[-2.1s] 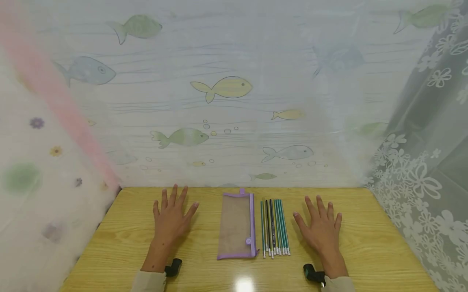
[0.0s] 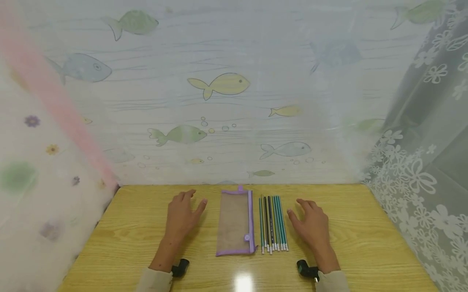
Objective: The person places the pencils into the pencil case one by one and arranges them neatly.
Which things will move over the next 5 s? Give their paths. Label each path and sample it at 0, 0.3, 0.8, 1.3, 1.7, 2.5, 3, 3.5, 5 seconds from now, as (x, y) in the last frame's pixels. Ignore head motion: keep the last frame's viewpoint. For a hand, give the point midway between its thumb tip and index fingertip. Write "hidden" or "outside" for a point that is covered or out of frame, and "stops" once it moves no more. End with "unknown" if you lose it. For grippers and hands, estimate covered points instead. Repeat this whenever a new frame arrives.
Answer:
teal pencil: (283, 223) (283, 223) (283, 223) (283, 223) (283, 223) (283, 222) (284, 222) (283, 219) (255, 219)
left hand: (198, 196) (206, 198) (220, 200) (236, 200) (248, 205) (248, 212) stops
right hand: (291, 205) (289, 207) (286, 206) (282, 203) (282, 208) (284, 222) (281, 220) (281, 218) (253, 219)

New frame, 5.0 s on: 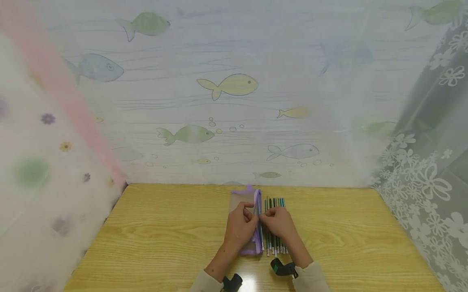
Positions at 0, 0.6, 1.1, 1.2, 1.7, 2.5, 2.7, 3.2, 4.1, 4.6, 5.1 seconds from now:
right hand: (259, 220) (257, 219) (257, 218) (258, 217) (272, 214) (285, 220) (285, 222) (287, 223) (287, 222) (284, 220) (279, 218)

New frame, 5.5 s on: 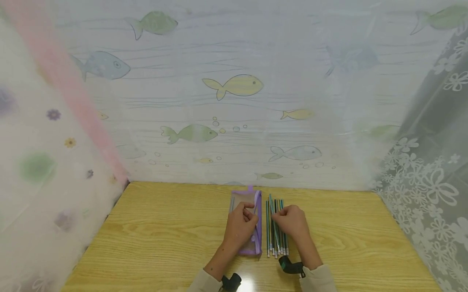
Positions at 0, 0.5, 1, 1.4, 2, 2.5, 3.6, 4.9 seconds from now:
teal pencil: (274, 223) (267, 223) (264, 225) (264, 225) (263, 226) hidden hidden hidden
right hand: (273, 219) (264, 219) (262, 222) (262, 220) (260, 220) (264, 219) (283, 218) (287, 226)

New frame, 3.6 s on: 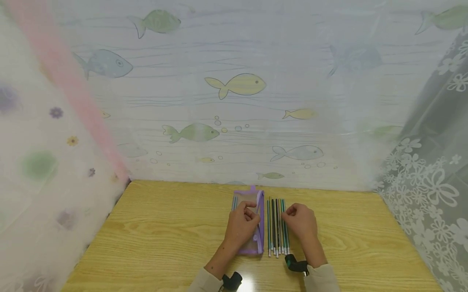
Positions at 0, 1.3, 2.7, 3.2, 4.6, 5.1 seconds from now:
teal pencil: (287, 226) (288, 227) (290, 228) (291, 228) (282, 224) (272, 220)
right hand: (283, 215) (286, 223) (287, 224) (287, 223) (280, 222) (272, 218)

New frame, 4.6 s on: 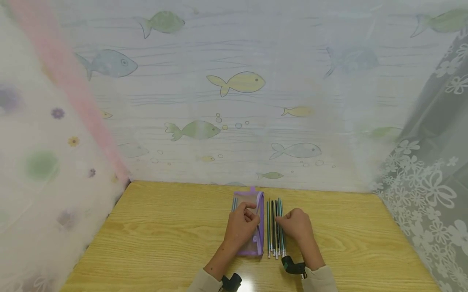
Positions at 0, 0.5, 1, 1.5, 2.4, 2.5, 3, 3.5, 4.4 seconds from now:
teal pencil: (282, 225) (272, 221) (265, 222) (264, 222) (262, 222) (261, 222) hidden hidden hidden
right hand: (280, 223) (272, 220) (264, 218) (262, 217) (261, 214) (261, 214) (262, 214) (271, 213) (280, 217)

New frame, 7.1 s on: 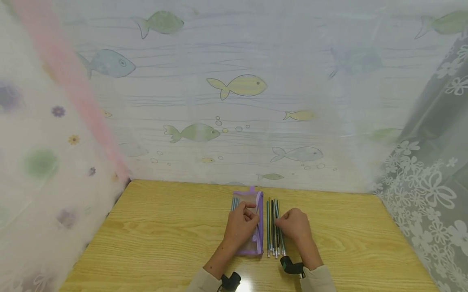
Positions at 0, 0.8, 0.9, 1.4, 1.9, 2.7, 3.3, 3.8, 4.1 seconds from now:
teal pencil: (279, 226) (271, 225) (269, 224) (266, 224) (263, 223) (262, 223) hidden hidden hidden
right hand: (276, 225) (269, 222) (267, 221) (264, 220) (262, 217) (260, 216) (263, 215) (274, 215) (278, 216)

